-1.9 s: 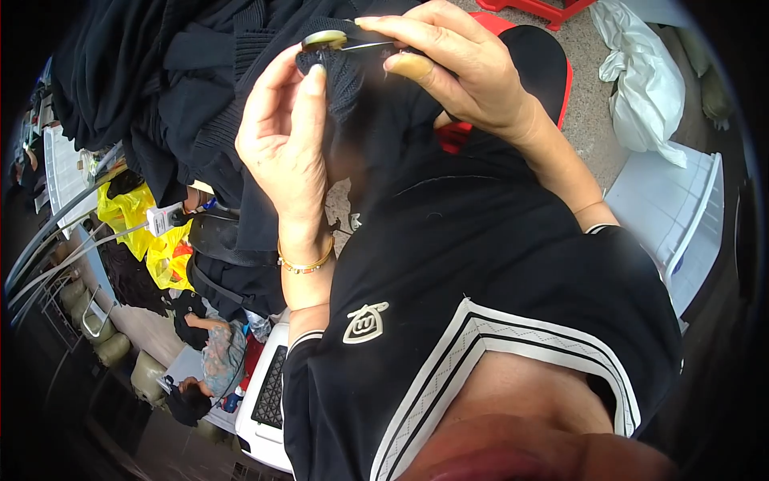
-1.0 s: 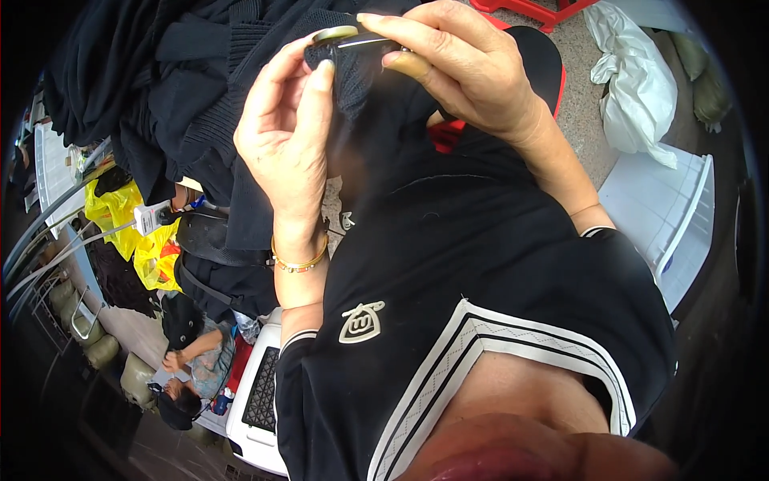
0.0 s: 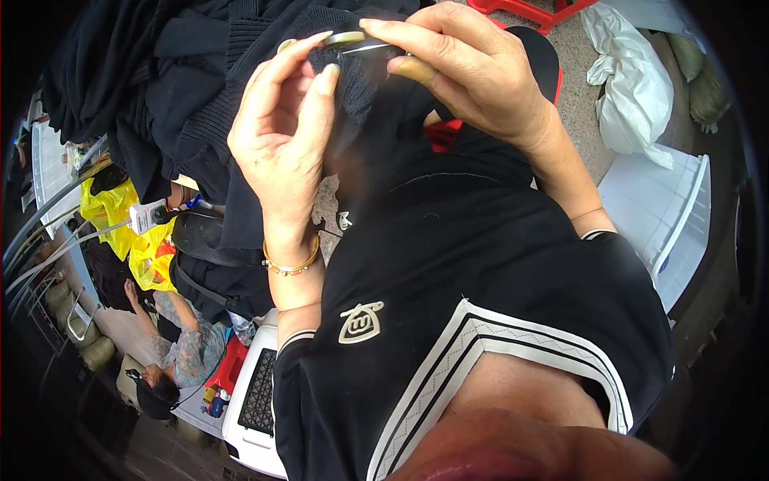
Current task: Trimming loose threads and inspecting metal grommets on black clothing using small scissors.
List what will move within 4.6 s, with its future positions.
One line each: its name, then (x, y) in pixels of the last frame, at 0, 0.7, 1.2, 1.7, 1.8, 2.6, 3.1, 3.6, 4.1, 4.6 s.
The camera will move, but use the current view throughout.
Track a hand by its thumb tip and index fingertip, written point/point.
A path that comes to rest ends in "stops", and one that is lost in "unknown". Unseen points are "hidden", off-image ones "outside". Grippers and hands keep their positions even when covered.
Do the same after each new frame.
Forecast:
small thread snips: (384, 48) (375, 51) hidden hidden hidden hidden hidden (549, 68) (517, 61) (481, 34)
black buttoned knit cardigan: (352, 105) (354, 107) (327, 120) (494, 86) (547, 97) (663, 132) (509, 95) hidden hidden hidden
right hand: (401, 66)/(380, 12) (395, 64)/(378, 39) (398, 90)/(396, 5) (555, 59)/(559, 33) (610, 86)/(613, 69) (660, 69)/(672, 52) (513, 52)/(514, 16) (537, 72)/(547, 48) (504, 70)/(504, 46) (472, 43)/(465, 21)

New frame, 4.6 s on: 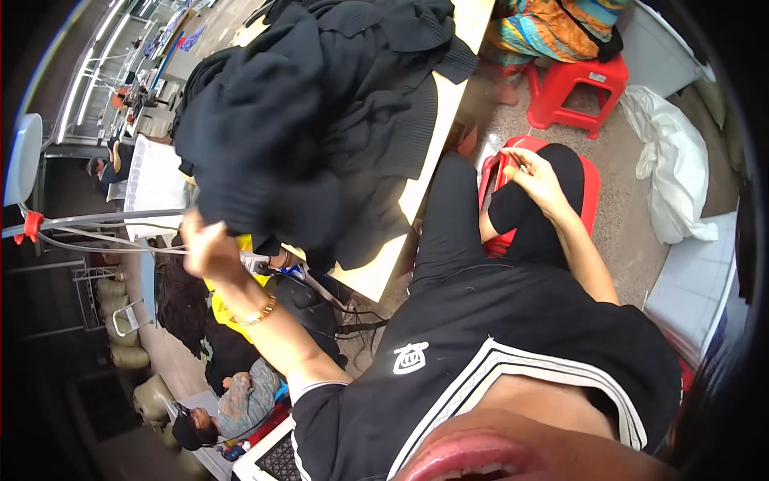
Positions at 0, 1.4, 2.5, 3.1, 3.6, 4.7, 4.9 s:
small thread snips: (514, 162) (530, 100) hidden hidden (714, 240) (380, 191) (326, 190)
black buttoned knit cardigan: (270, 138) (318, 82) (389, 142) (343, 194) (363, 204) (336, 191) (321, 228)
left hand: (223, 227)/(217, 217) (285, 119)/(277, 113) (336, 171)/(313, 151) (308, 247)/(308, 243) (261, 176)/(241, 188) (438, 323)/(441, 303) (474, 337)/(493, 321)
right hand: (508, 171)/(503, 153) (514, 102)/(502, 103) (451, 1)/outside (506, 176)/(521, 169) (682, 228)/(671, 203) (425, 148)/(416, 147) (324, 217)/(333, 215)

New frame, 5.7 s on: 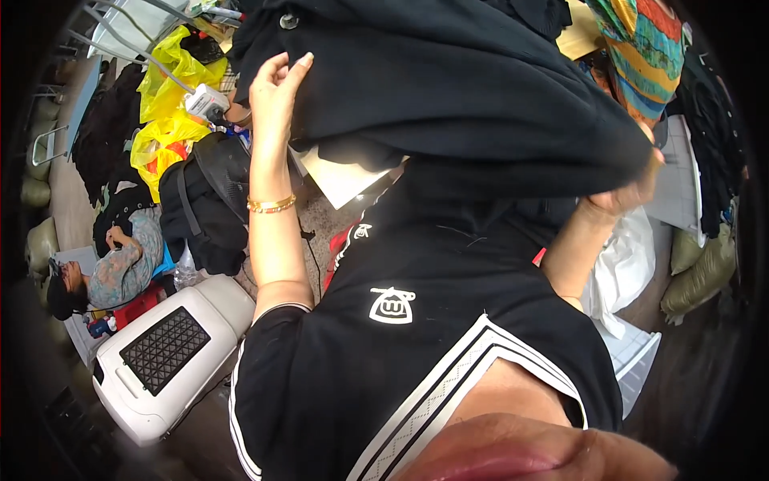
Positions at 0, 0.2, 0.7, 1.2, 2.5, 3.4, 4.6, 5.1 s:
small thread snips: (642, 192) (671, 225) hidden hidden (484, 107) (460, 181) hidden (502, 84)
black buttoned knit cardigan: (439, 96) (455, 111) (423, 131) (444, 137) (438, 139) (445, 152) (445, 86) (440, 122)
left hand: (308, 59)/(289, 55) (324, 111)/(326, 90) (333, 95)/(333, 84) (308, 99)/(321, 79) (377, 96)/(381, 86) (413, 135)/(428, 111) (398, 73)/(406, 56) (408, 68)/(416, 48)
right hand: (657, 153)/(641, 143) (658, 227)/(643, 213) (466, 123)/(474, 84) (673, 198)/(661, 179) (466, 108)/(455, 86) (452, 171)/(456, 160) unknown

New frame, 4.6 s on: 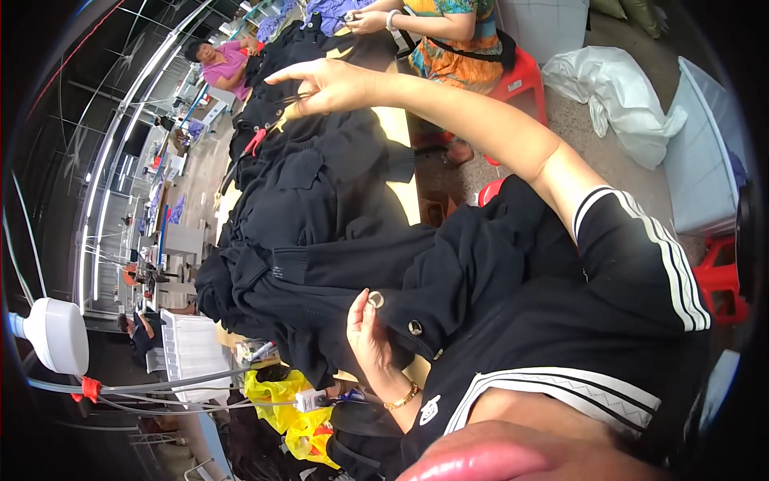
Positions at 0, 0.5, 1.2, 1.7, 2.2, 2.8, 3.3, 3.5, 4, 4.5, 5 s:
small thread snips: (292, 99) (397, 260) (394, 280) (391, 268) (395, 285) stops
black buttoned knit cardigan: (396, 277) (414, 303) (406, 316) (411, 311) (412, 309) (415, 308) stops
left hand: (371, 307)/(363, 292) (368, 305)/(358, 288) (373, 309)/(366, 294) (379, 307)/(367, 295) (376, 307)/(364, 297) (388, 306)/(372, 294) (385, 308)/(371, 295) (385, 306)/(370, 296) (395, 306)/(378, 293) (392, 305)/(376, 291) (390, 301)/(375, 286)
right hand: (289, 120)/(269, 89) (390, 281)/(369, 275) (383, 290)/(372, 287) (379, 285)/(372, 283) (403, 288)/(387, 278) (405, 290)/(387, 279) (407, 287)/(391, 275) (406, 286)/(390, 275) (406, 288)/(382, 279) (410, 288)/(388, 281) (410, 288)/(389, 279)

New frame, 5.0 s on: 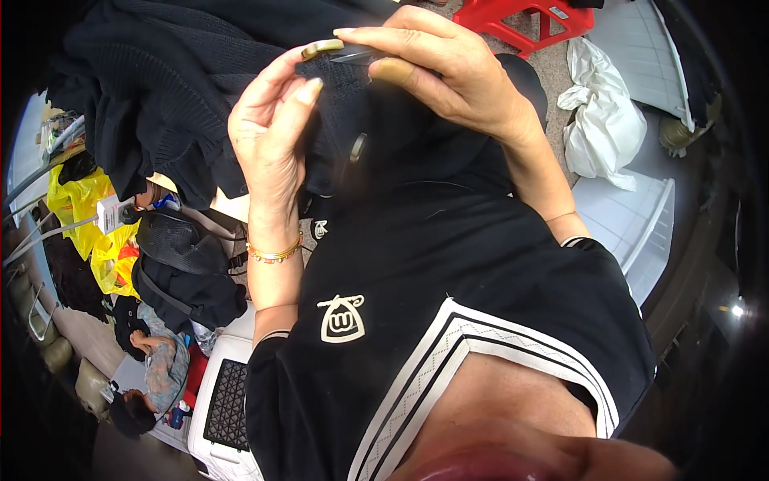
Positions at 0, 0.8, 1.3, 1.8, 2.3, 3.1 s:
small thread snips: (361, 57) (357, 52) (349, 52) (355, 51) (361, 50) (377, 67)
black buttoned knit cardigan: (354, 113) (354, 111) (355, 111) (341, 123) (330, 125) (340, 122)
left hand: (312, 76)/(299, 39) (315, 85)/(303, 45) (315, 82)/(299, 45) (242, 50)/(243, 22) (279, 112)/(231, 65) (312, 89)/(299, 57)
right hand: (379, 74)/(355, 36) (368, 66)/(349, 28) (366, 55)/(344, 28) (319, 57)/(330, 41) (325, 78)/(309, 16) (334, 72)/(324, 56)

